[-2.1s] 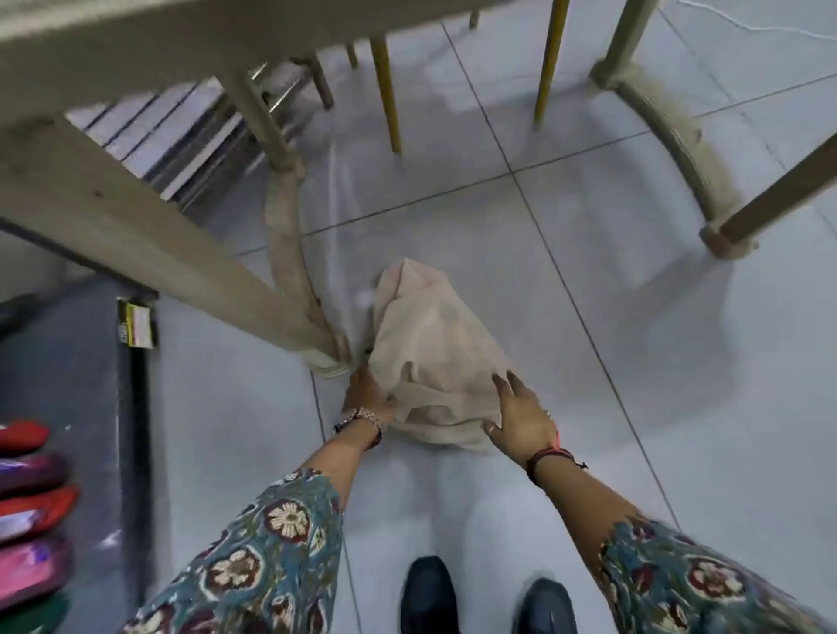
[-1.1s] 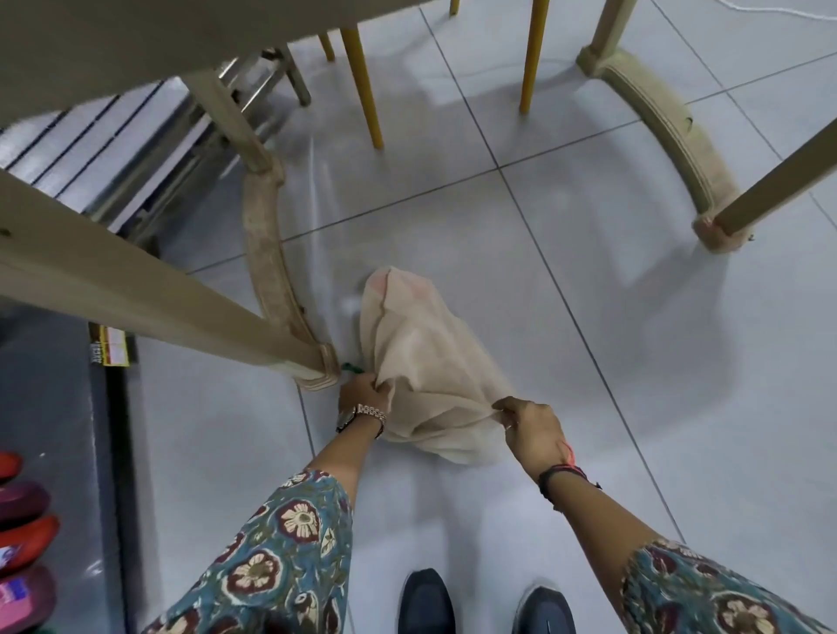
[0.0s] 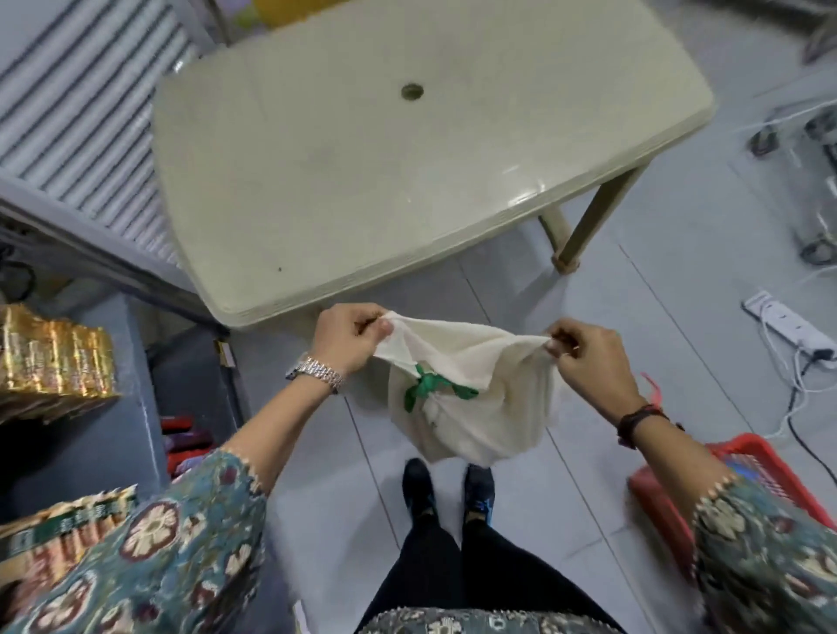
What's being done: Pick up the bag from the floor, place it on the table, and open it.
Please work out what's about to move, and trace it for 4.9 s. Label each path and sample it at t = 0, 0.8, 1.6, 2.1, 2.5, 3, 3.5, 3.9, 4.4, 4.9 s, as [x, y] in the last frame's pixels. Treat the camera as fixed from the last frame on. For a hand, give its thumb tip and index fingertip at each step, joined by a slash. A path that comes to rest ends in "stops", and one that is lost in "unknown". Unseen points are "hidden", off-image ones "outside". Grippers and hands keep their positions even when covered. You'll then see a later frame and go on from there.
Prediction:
cream cloth bag with green handles: [471, 390] outside [289, 25] [300, 17] [332, 75] [344, 80] [339, 78] [340, 79] [342, 84] [333, 85]
left hand: [391, 315]/[394, 315] outside outside outside outside outside/[330, 7] outside/[335, 1] outside/[348, 3] outside/[333, 16] [326, 34]/[321, 27]
right hand: [557, 338]/[551, 338] outside outside outside outside outside outside outside outside outside

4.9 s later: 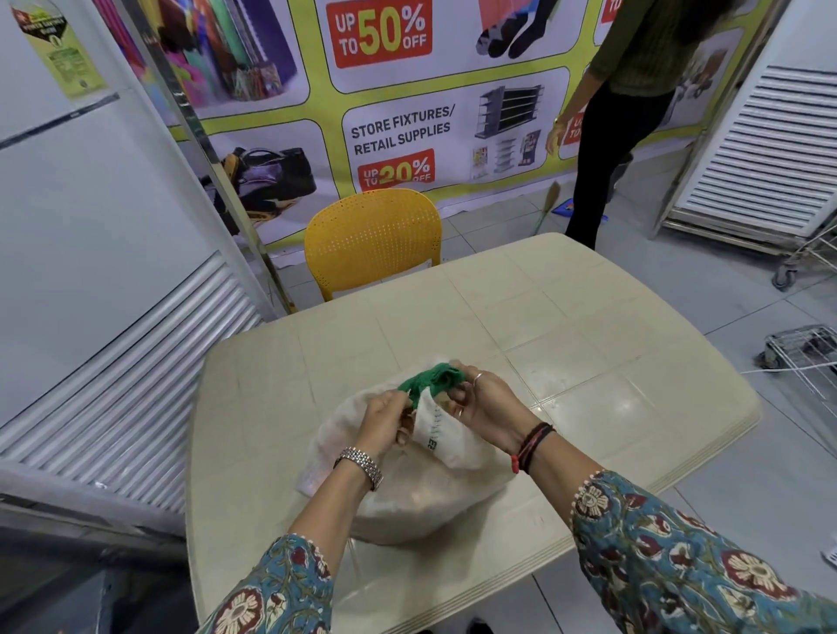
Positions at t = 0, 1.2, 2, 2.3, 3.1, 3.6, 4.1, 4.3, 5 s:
cream cloth bag with green handles: [412, 464] [423, 467] [418, 465] [423, 449] [424, 463] [447, 467] [433, 483] [432, 466] [430, 450]
left hand: [403, 401]/[404, 410] [383, 377]/[393, 387] [425, 448]/[405, 448] [403, 501]/[400, 489] [434, 448]/[421, 432] [345, 493]/[365, 473] [355, 567]/[312, 505] [360, 499]/[350, 514] [388, 424]/[382, 412]
right hand: [450, 365]/[446, 369] [487, 367]/[475, 383] [474, 389]/[454, 388] [502, 358]/[499, 363] [474, 424]/[486, 438] [566, 446]/[560, 446] [579, 454]/[583, 463] [584, 446]/[578, 454] [523, 407]/[536, 364]

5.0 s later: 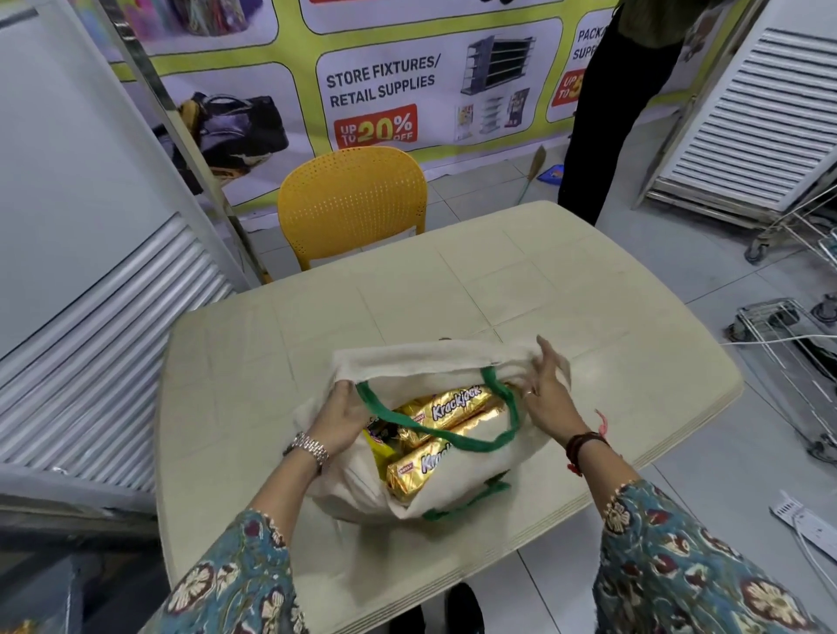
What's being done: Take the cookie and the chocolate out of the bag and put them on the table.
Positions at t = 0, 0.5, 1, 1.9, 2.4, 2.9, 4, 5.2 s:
cream cloth bag with green handles: [418, 431] [403, 430] [409, 439] [414, 440] [414, 440] [414, 440] [379, 423] [373, 432]
gold Krackjack biscuit pack: [434, 460] [434, 460] [432, 464] [549, 324] [539, 330] [534, 341] [532, 355] [532, 355]
gold Krackjack biscuit pack: [447, 408] [447, 408] [447, 408] [462, 423] [468, 407] [478, 413] [356, 276] [333, 317]
left hand: [377, 409]/[370, 396] [289, 321]/[341, 333] [378, 401]/[392, 385] [435, 470]/[425, 413] [456, 449]/[432, 407] [444, 469]/[447, 412] [338, 290]/[338, 265] [356, 433]/[351, 421]
right hand: [519, 390]/[533, 344] [488, 431]/[494, 421] [470, 469]/[448, 429] [578, 342]/[598, 302] [558, 367]/[562, 335] [541, 389]/[535, 365] [484, 393]/[485, 386] [407, 394]/[397, 391]

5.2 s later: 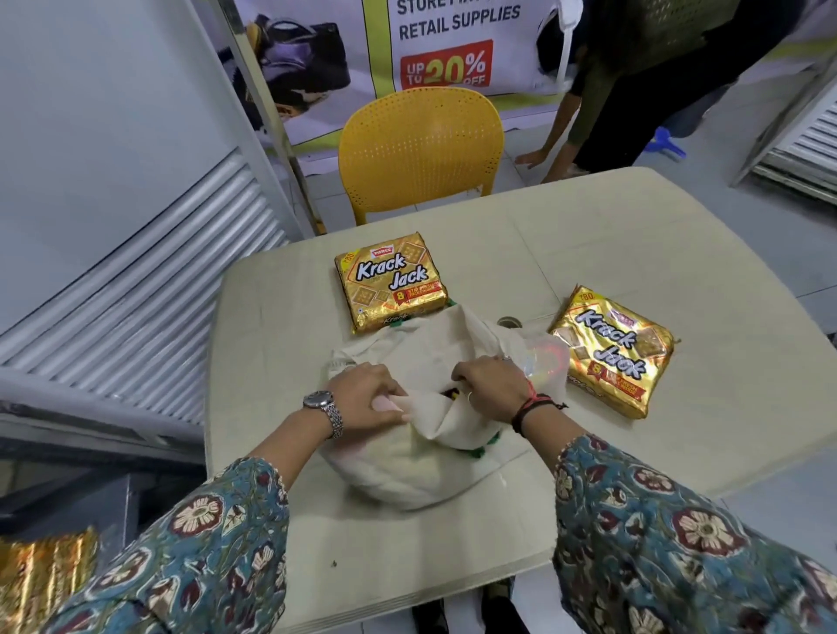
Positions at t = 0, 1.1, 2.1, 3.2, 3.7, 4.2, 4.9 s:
cream cloth bag with green handles: [425, 412] [418, 416] [439, 412] [450, 425] [432, 424] [478, 410] [458, 426]
yellow Marie biscuit pack: hidden [483, 379] [665, 456] [628, 484] stops
yellow Marie biscuit pack: hidden [436, 453] [451, 454] [413, 445] [490, 300] [515, 257] [498, 288]
left hand: [412, 416]/[404, 398] [443, 501]/[443, 501] [444, 448]/[457, 441] [410, 479]/[385, 420] [497, 327]/[462, 273] [512, 286]/[506, 247] [457, 314]/[477, 290]
right hand: [469, 378]/[456, 373] [495, 405]/[507, 364] [635, 510]/[669, 468] [519, 446]/[545, 437] [487, 460]/[512, 448] [503, 436]/[514, 431] [507, 450]/[517, 434]

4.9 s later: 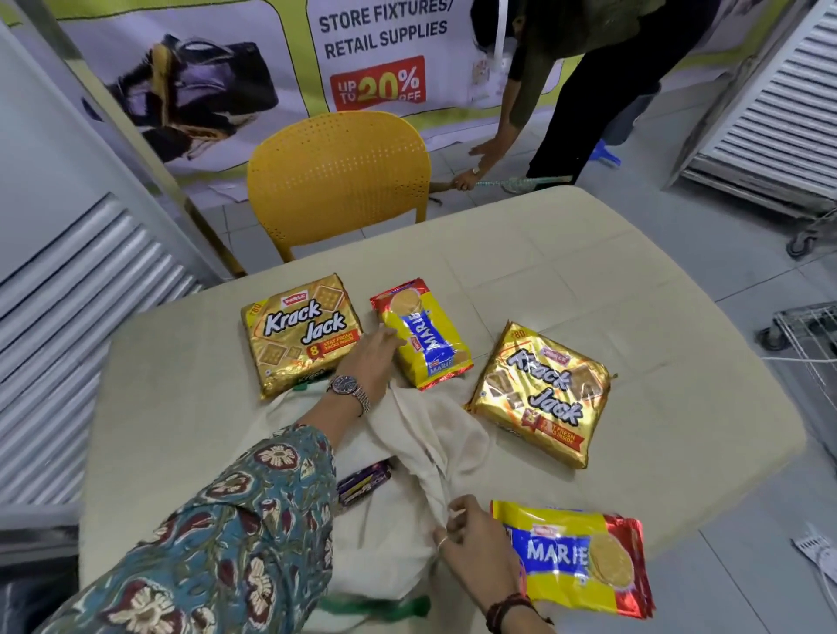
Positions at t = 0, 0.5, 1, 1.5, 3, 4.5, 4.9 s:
cream cloth bag with green handles: [386, 497] [335, 508] [333, 516] [340, 515] [343, 509] outside [327, 628]
yellow Marie biscuit pack: [421, 333] [397, 353] stops
purple chocolate biscuit packet: [364, 482] [364, 482] [341, 508] [293, 479] [232, 469] stops
purple chocolate biscuit packet: hidden hidden hidden hidden hidden [337, 427] [378, 407]
left hand: [376, 369]/[397, 340] [277, 513]/[281, 500] [214, 604]/[230, 523] [239, 606]/[249, 522] [265, 595]/[260, 538] outside outside
right hand: [434, 531]/[447, 506] [369, 549]/[367, 508] [347, 548]/[330, 518] [288, 514]/[289, 464] [376, 479]/[358, 446] [346, 441]/[343, 413] [383, 431]/[396, 406]

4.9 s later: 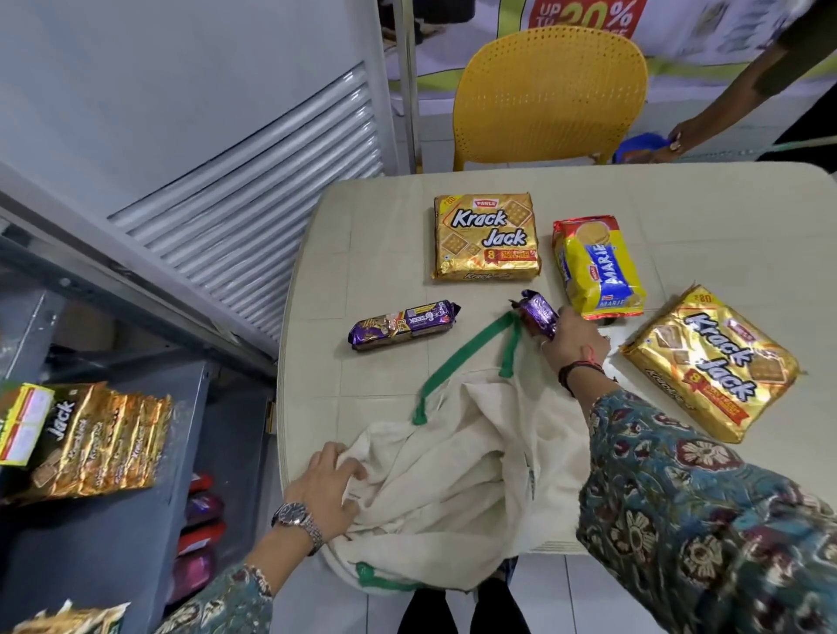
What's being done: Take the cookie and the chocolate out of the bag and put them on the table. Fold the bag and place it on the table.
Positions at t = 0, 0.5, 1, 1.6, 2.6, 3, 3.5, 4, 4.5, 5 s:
cream cloth bag with green handles: [458, 471] [457, 491] [444, 489] [455, 487] [437, 474] [439, 477] [532, 380] [600, 271] [659, 265] outside
purple chocolate biscuit packet: [543, 318] [557, 348] stops
left hand: [351, 496]/[363, 468] [397, 468]/[421, 429] [459, 454]/[476, 447] [443, 421]/[451, 422] [351, 407]/[366, 410] [384, 393]/[403, 411] [387, 240]/[373, 216] [339, 43]/[348, 88] outside outside
right hand: [544, 339]/[560, 322] [520, 414]/[534, 415] [524, 406]/[522, 405] [554, 455]/[594, 444] [559, 451]/[571, 417] [553, 431]/[567, 457] outside outside outside outside

